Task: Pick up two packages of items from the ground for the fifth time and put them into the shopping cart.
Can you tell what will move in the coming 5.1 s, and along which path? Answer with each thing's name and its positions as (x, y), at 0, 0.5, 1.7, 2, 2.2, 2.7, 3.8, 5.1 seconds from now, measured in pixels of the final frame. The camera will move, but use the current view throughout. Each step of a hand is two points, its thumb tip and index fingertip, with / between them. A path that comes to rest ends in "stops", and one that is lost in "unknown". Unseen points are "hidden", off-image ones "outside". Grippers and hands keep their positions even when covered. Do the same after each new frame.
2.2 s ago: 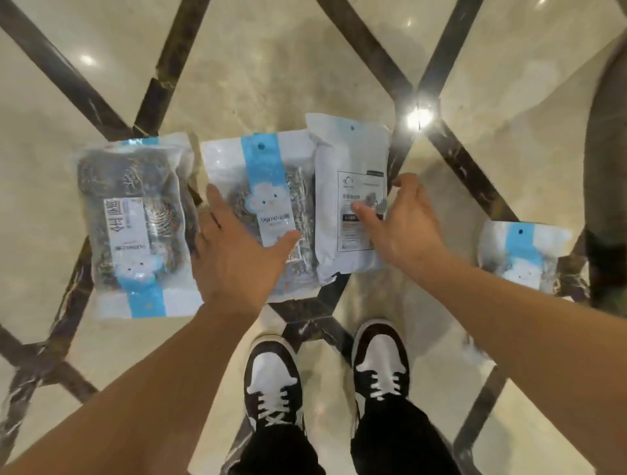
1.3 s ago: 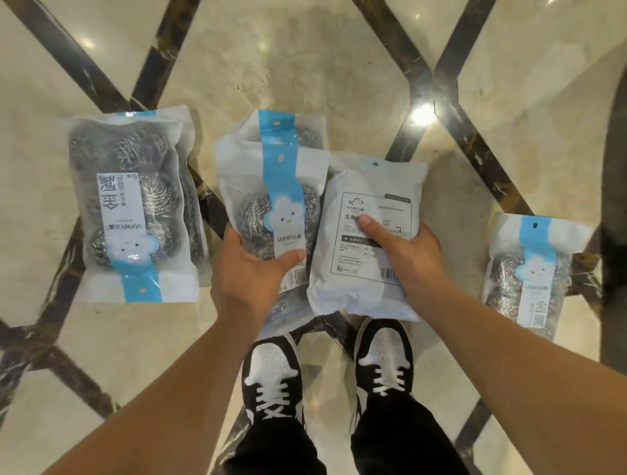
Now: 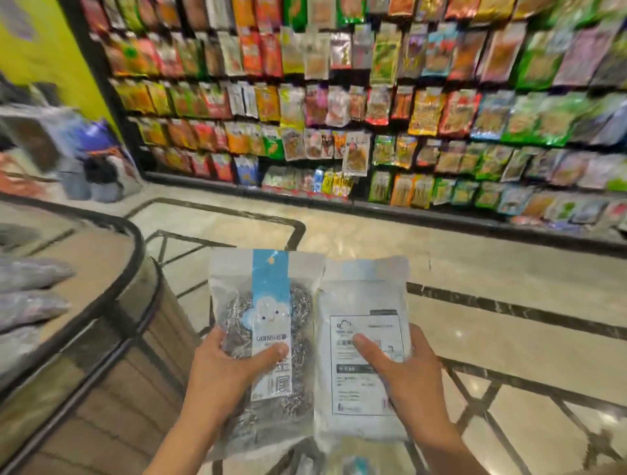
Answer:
steel scourer pack with blue stripe: (266, 351) outside hidden hidden hidden hidden hidden hidden
white-backed scourer pack with printed label: (364, 349) (187, 362) hidden hidden hidden hidden hidden hidden
left hand: (292, 352)/(257, 320) outside unknown
right hand: (354, 344)/(377, 329) (145, 387)/(189, 337) unknown

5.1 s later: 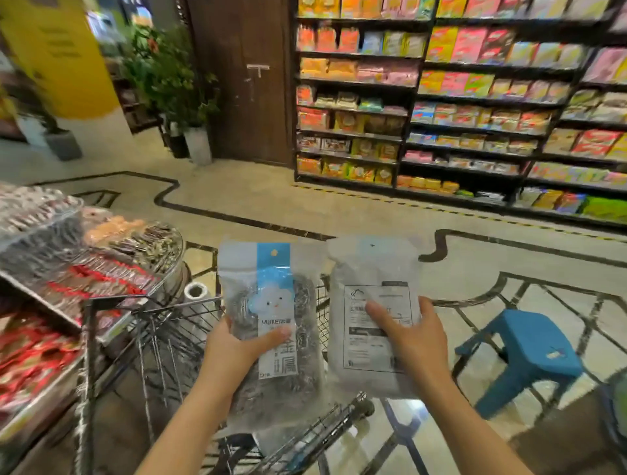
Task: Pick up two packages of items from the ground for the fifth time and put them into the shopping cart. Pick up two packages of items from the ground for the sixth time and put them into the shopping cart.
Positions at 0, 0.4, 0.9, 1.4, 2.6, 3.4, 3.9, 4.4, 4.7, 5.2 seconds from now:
steel scourer pack with blue stripe: (274, 331) (253, 330) (257, 367) (267, 409) (261, 362) hidden hidden hidden hidden hidden
white-backed scourer pack with printed label: (375, 316) (321, 315) (305, 347) (312, 383) (296, 339) hidden hidden hidden hidden hidden
left hand: (290, 337)/(266, 307) (268, 322)/(238, 330) (268, 363)/(246, 365) (277, 403)/(261, 402) (169, 357)/(140, 353) unknown
right hand: (368, 310)/(392, 302) (312, 307)/(325, 297) (293, 333)/(314, 331) (299, 375)/(310, 369) (203, 319)/(190, 295) unknown

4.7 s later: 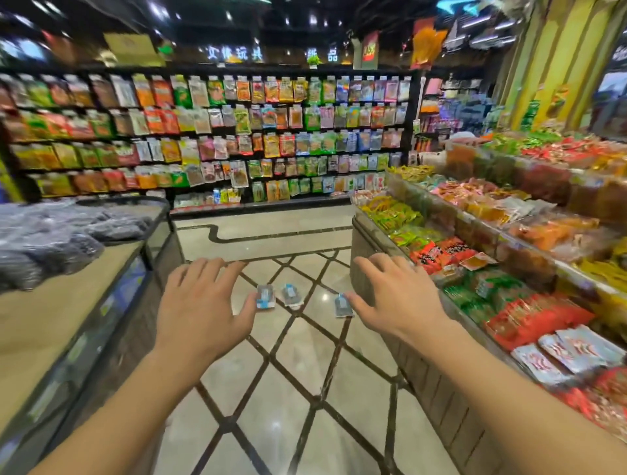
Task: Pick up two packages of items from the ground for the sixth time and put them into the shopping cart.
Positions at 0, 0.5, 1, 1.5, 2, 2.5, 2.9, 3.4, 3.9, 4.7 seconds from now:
steel scourer pack with blue stripe: (265, 297) (265, 297) (265, 297) (265, 297) (265, 297) (265, 297) (265, 297) (266, 293) (267, 293) (258, 248)
steel scourer pack with blue stripe: (291, 295) (291, 295) (291, 295) (291, 295) (291, 295) (291, 295) (291, 295) (290, 294) (290, 295) (278, 248)
left hand: (252, 296)/(235, 275) (247, 228)/(238, 223) (259, 202)/(252, 200) (267, 177)/(260, 174) (261, 180)/(256, 179) (265, 211)/(262, 211) (268, 260)/(265, 262) (269, 292)/(257, 290) (271, 288)/(265, 297) (259, 247)/(254, 248)
right hand: (343, 291)/(354, 259) (294, 220)/(302, 203) (290, 195)/(296, 184) (292, 171)/(296, 163) (276, 180)/(281, 176) (276, 215)/(279, 212) (285, 268)/(288, 266) (289, 293)/(299, 292) (288, 294)/(295, 295) (278, 246)/(282, 247)

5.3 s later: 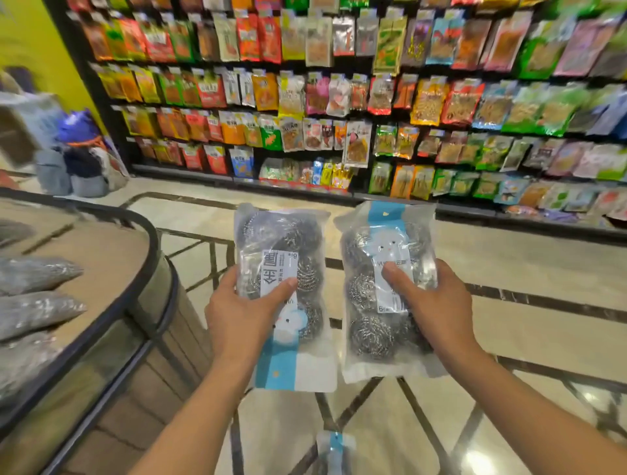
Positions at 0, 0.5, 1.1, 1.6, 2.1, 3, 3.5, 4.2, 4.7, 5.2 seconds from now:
steel scourer pack with blue stripe: (284, 297) outside hidden hidden hidden hidden hidden hidden hidden hidden
steel scourer pack with blue stripe: (389, 289) (168, 196) hidden hidden hidden hidden hidden hidden hidden hidden
left hand: (292, 281)/(269, 274) outside unknown
right hand: (387, 266)/(402, 264) (110, 141)/(167, 122) unknown

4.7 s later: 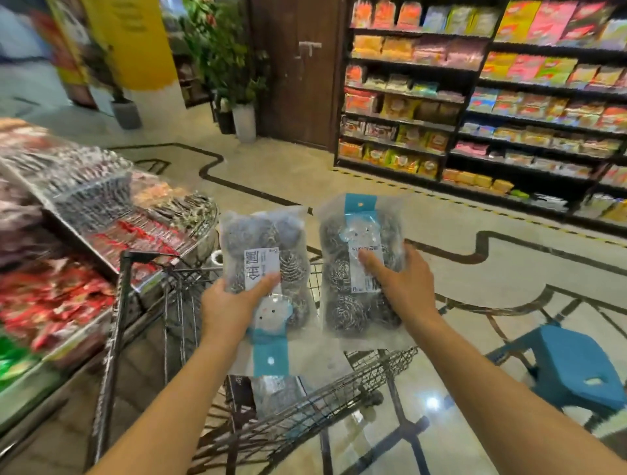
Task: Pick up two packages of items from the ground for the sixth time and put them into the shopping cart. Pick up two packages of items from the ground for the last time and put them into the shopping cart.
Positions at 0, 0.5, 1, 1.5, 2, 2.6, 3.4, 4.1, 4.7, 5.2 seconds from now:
steel scourer pack with blue stripe: (267, 291) (255, 289) (261, 332) (273, 363) (273, 366) (271, 343) hidden hidden hidden hidden
steel scourer pack with blue stripe: (362, 271) (319, 265) (310, 315) (313, 344) (313, 348) (311, 325) hidden hidden hidden hidden
left hand: (277, 278)/(260, 275) (258, 289)/(244, 292) (263, 329)/(248, 335) (278, 357)/(262, 363) (278, 360)/(254, 371) (235, 309)/(221, 308) outside unknown
right hand: (363, 251)/(380, 247) (315, 261)/(324, 260) (307, 311)/(315, 304) (309, 338)/(321, 332) (308, 342)/(329, 337) (265, 293)/(266, 278) outside unknown

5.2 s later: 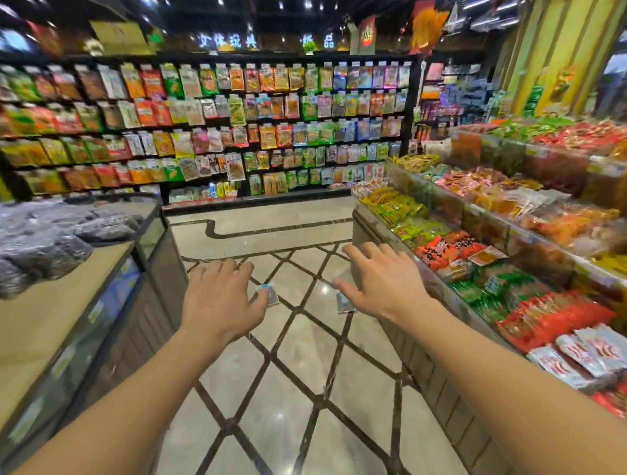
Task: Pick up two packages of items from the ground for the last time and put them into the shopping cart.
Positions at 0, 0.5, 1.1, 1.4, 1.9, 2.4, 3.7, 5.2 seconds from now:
steel scourer pack with blue stripe: (345, 302) (345, 302) (345, 302) (345, 302) (345, 302) (345, 302) (331, 300) (293, 295)
left hand: (268, 289)/(247, 277) (267, 222)/(258, 216) (287, 202)/(278, 201) (289, 200)/(281, 201) (287, 204)/(282, 206) (291, 234)/(289, 236) (295, 291)/(291, 292) (271, 291)/(256, 296)
right hand: (333, 278)/(346, 247) (308, 216)/(318, 201) (305, 200)/(312, 193) (305, 196)/(311, 191) (302, 204)/(307, 201) (306, 243)/(310, 241) (321, 299)/(328, 293) (287, 287)/(298, 287)

